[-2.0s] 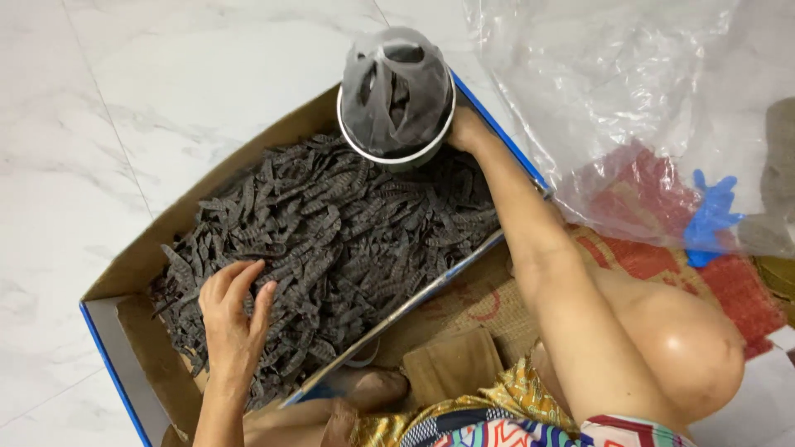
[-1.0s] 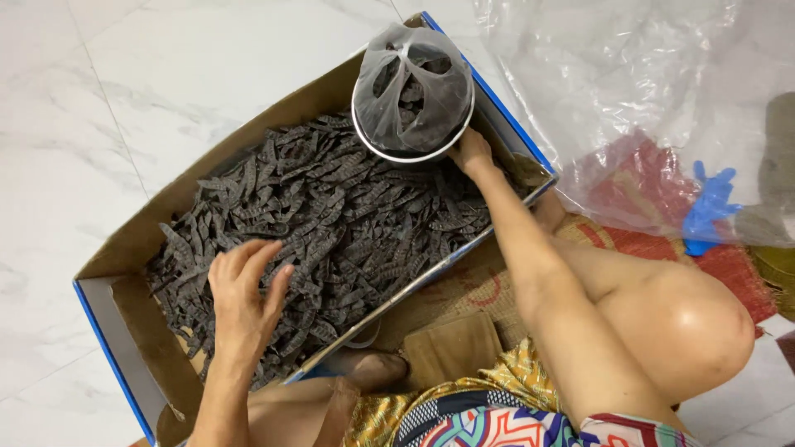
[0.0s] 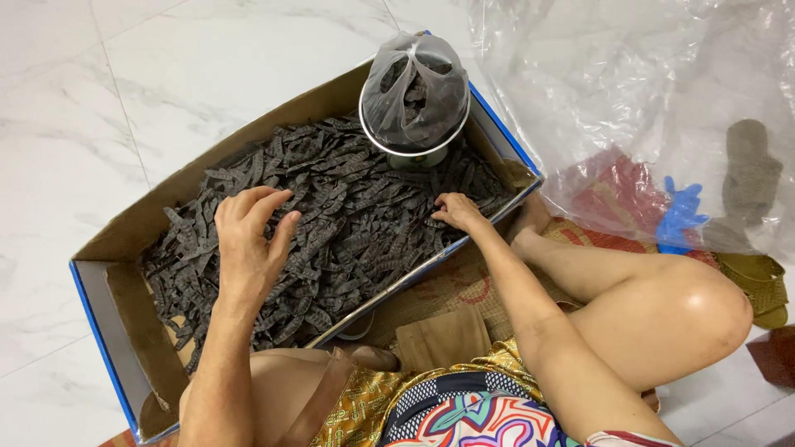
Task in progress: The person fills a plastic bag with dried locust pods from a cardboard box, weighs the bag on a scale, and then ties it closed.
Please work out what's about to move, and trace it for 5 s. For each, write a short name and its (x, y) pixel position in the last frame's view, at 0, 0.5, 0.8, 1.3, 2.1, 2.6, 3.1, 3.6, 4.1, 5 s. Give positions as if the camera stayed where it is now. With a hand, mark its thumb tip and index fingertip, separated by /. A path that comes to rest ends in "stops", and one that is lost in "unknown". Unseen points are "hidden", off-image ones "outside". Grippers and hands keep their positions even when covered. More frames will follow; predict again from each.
filled plastic bag of pods: (415, 93) (415, 93) (415, 93) (415, 93) (438, 96) (412, 106) (411, 107) (417, 100) (408, 112) (423, 103)
few dark dried pods: hidden hidden hidden hidden (430, 198) (429, 75) (405, 82) hidden hidden hidden
left hand: (298, 215)/(286, 194) (296, 214)/(284, 194) (299, 218)/(288, 198) (301, 219)/(288, 197) (427, 109)/(402, 83) (369, 90)/(372, 106) (365, 85)/(366, 105) (370, 85)/(369, 101) (375, 85)/(373, 101) (396, 86)/(397, 97)
right hand: (433, 217)/(440, 203) (429, 225)/(431, 203) (432, 230)/(431, 219) (440, 232)/(430, 216) (431, 213)/(430, 200) (409, 93)/(404, 75) (412, 84)/(404, 60) (446, 123)/(454, 101) (426, 78)/(427, 75) (433, 79)/(444, 72)

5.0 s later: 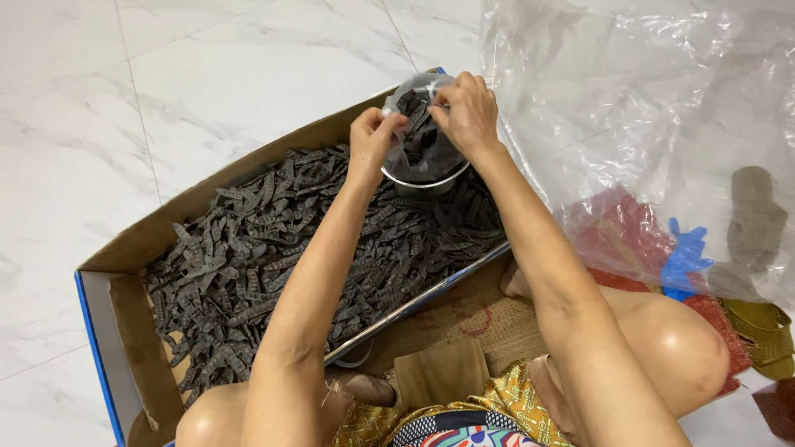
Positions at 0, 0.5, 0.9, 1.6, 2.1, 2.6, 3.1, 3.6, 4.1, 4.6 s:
filled plastic bag of pods: (422, 132) (344, 187) (315, 314) (338, 309) (327, 314) (340, 303) (350, 298) (342, 305) (344, 304) (351, 300)
left hand: (395, 116)/(396, 126) (280, 167)/(285, 178) (311, 279)/(309, 277) (348, 281)/(349, 270) (335, 269)/(328, 260) (349, 272)/(345, 269) (354, 269)/(358, 273) (367, 278)/(362, 267) (359, 271)/(357, 267) (359, 274)/(355, 271)
right hand: (431, 111)/(442, 105) (414, 113)/(416, 121) (334, 282)/(333, 276) (338, 263)/(329, 255) (347, 258)/(348, 270) (353, 261)/(353, 265) (376, 270)/(382, 266) (352, 283)/(362, 280) (350, 281)/(348, 270) (358, 264)/(362, 265)

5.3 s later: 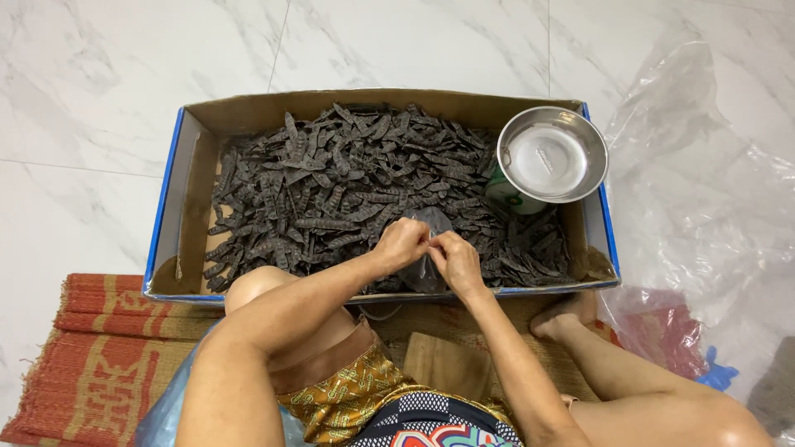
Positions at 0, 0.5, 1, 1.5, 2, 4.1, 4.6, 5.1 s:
thin clear plastic bag: hidden hidden hidden hidden hidden (322, 430) (322, 437) (370, 206)
left hand: (424, 243)/(425, 241) (429, 246)/(425, 245) (426, 250)/(424, 249) (419, 257)/(414, 257) (414, 252)/(411, 235) (307, 397)/(306, 390) (303, 434)/(303, 430) (325, 162)/(333, 160)
right hand: (429, 249)/(433, 243) (434, 244)/(433, 251) (433, 248)/(433, 250) (439, 247)/(443, 248) (434, 259)/(444, 256) unknown

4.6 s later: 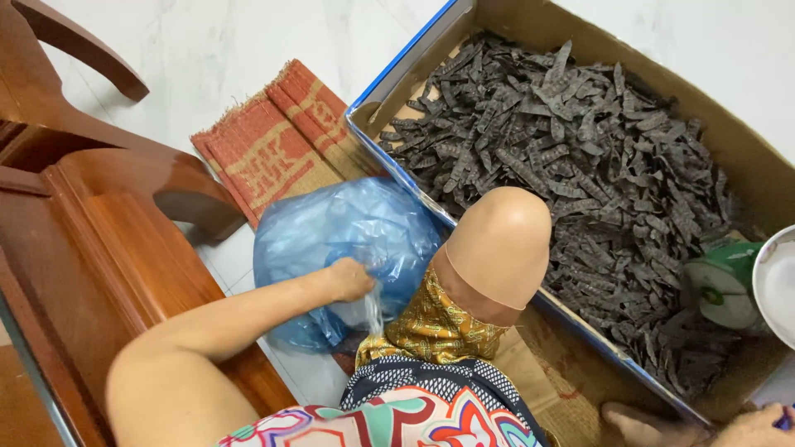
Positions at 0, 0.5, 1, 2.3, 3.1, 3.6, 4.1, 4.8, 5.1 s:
thin clear plastic bag: (370, 310) (714, 191) (764, 231) (703, 190) (694, 126) (690, 130) (708, 113) (713, 113) (712, 120)
handful of dark dried pods: hidden hidden hidden hidden hidden hidden hidden (624, 232) (637, 259)
left hand: (360, 296)/(361, 293) (731, 111)/(728, 114) (769, 255)/(773, 256) (641, 149)/(671, 144) (636, 82)/(659, 58) (634, 90)/(661, 64) (631, 87)/(660, 65) (635, 85)/(667, 65) (637, 88)/(667, 70)

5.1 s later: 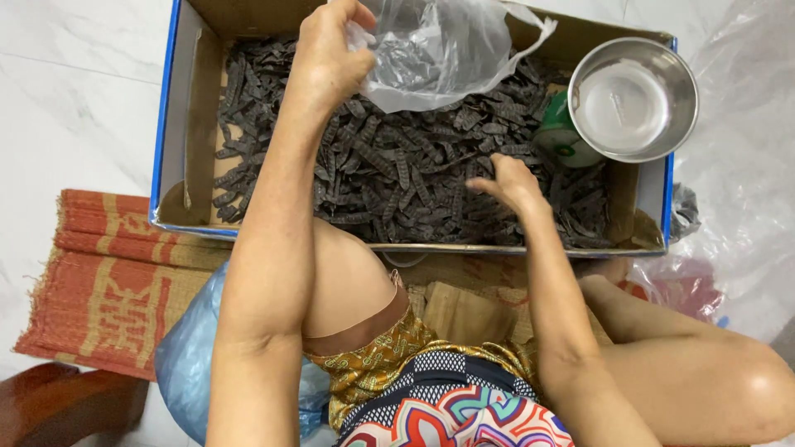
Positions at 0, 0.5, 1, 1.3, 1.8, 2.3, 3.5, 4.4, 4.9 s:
thin clear plastic bag: (435, 52) (440, 46) (428, 46) (436, 52) (428, 51) (445, 60) (434, 211) (440, 212) (441, 209)
handful of dark dried pods: (482, 171) (484, 178) (453, 190) (465, 150) (437, 151) (383, 167) (436, 213) (439, 206) (439, 206)
small bunch of dried pods: hidden hidden hidden hidden hidden hidden hidden (483, 143) (504, 128)
left hand: (361, 62)/(371, 33) (363, 59)/(374, 27) (361, 63)/(370, 32) (364, 58)/(373, 29) (360, 64)/(370, 35) (378, 66)/(388, 37) (396, 220)/(415, 184) (382, 219)/(404, 181) (384, 217)/(410, 169)
right hand: (468, 196)/(491, 177) (471, 183)/(472, 184) (458, 168)/(452, 172) (451, 154)/(463, 143) (439, 160)/(439, 142) (376, 180)/(382, 161) (449, 235)/(450, 212) (478, 153)/(480, 138) (506, 135)/(502, 129)

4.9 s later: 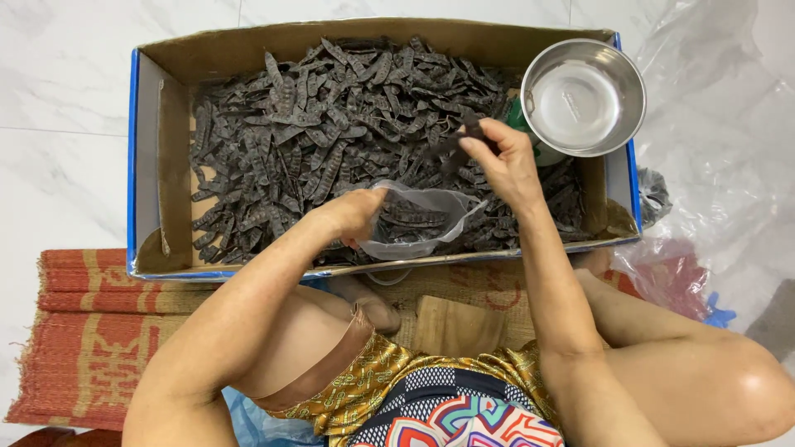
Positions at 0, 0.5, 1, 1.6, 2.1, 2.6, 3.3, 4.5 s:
small bunch of dried pods: hidden hidden hidden (442, 150) (480, 155) hidden hidden hidden
right hand: (464, 144)/(460, 138) (425, 175)/(420, 161) (457, 144)/(460, 137) (437, 164)/(450, 161) (462, 171)/(452, 174) (457, 165)/(451, 160) (461, 175)/(470, 154) (431, 183)/(442, 170)

